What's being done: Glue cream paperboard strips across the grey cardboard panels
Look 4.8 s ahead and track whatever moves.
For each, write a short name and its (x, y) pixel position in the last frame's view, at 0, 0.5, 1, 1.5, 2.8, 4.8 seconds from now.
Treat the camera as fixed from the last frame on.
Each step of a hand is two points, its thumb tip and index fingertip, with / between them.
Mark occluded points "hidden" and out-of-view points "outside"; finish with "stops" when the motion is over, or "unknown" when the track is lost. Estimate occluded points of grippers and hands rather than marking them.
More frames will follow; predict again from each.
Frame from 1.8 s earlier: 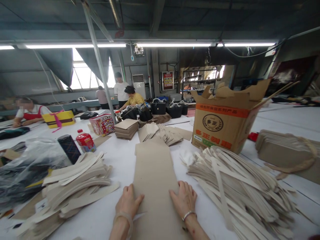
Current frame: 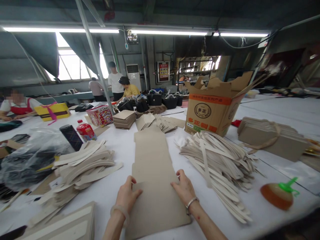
long grey cardboard panel: (154, 173) (152, 168) (153, 165) (153, 168) (156, 175) (156, 175)
left hand: (138, 191)/(136, 186) (135, 181)/(132, 175) (138, 186)/(137, 180) (139, 187)/(137, 181) (144, 215)/(140, 195) unknown
right hand: (175, 183)/(177, 177) (171, 176)/(172, 170) (174, 180)/(175, 177) (174, 181)/(176, 177) (170, 204)/(172, 186) (279, 200)/(298, 196)

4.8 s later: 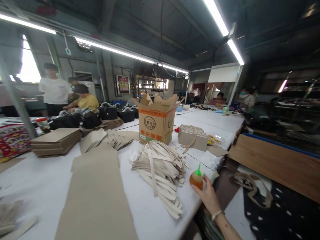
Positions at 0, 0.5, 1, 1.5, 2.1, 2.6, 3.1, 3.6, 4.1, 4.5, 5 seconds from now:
amber glue bottle with green nozzle: (197, 180) (197, 198) (172, 214) (151, 232) (150, 229) (147, 239) (145, 239) (144, 238) (144, 236) (139, 232) outside
right hand: (195, 184)/(203, 176) (196, 204)/(192, 187) (173, 212)/(169, 204) outside/(156, 210) (149, 235)/(157, 207) outside/(152, 216) outside/(149, 217) outside/(148, 216) outside/(149, 215) (139, 237)/(145, 215) outside

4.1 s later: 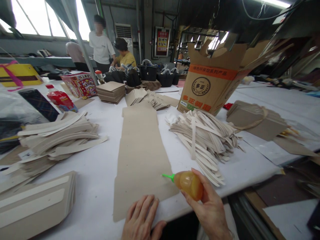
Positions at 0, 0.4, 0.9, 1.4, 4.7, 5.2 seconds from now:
amber glue bottle with green nozzle: (189, 184) (184, 180) (152, 195) (151, 193) (176, 167) (174, 167)
left hand: (163, 220)/(158, 201) (164, 222)/(159, 202) (140, 233)/(135, 213) (140, 236)/(136, 213) unknown
right hand: (186, 193)/(194, 172) (187, 184)/(189, 170) (150, 206)/(159, 178) (147, 205)/(156, 177) (174, 172)/(185, 161) (172, 172)/(183, 160)

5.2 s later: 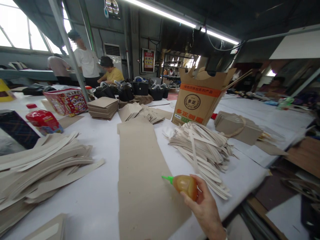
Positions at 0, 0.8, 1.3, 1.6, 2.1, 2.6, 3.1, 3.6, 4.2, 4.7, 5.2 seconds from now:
amber glue bottle with green nozzle: (185, 186) (154, 194) (153, 195) (152, 198) (150, 198) (179, 160) (173, 157) (171, 155) (160, 162) (141, 164) (142, 164)
right hand: (185, 192)/(191, 177) (154, 204)/(161, 181) (151, 207)/(156, 182) (150, 212)/(155, 186) (149, 205)/(155, 183) (180, 163)/(186, 155) (173, 162)/(177, 151) (173, 156)/(177, 150) (160, 166)/(165, 155) (140, 170)/(145, 156) (141, 167)/(147, 155)

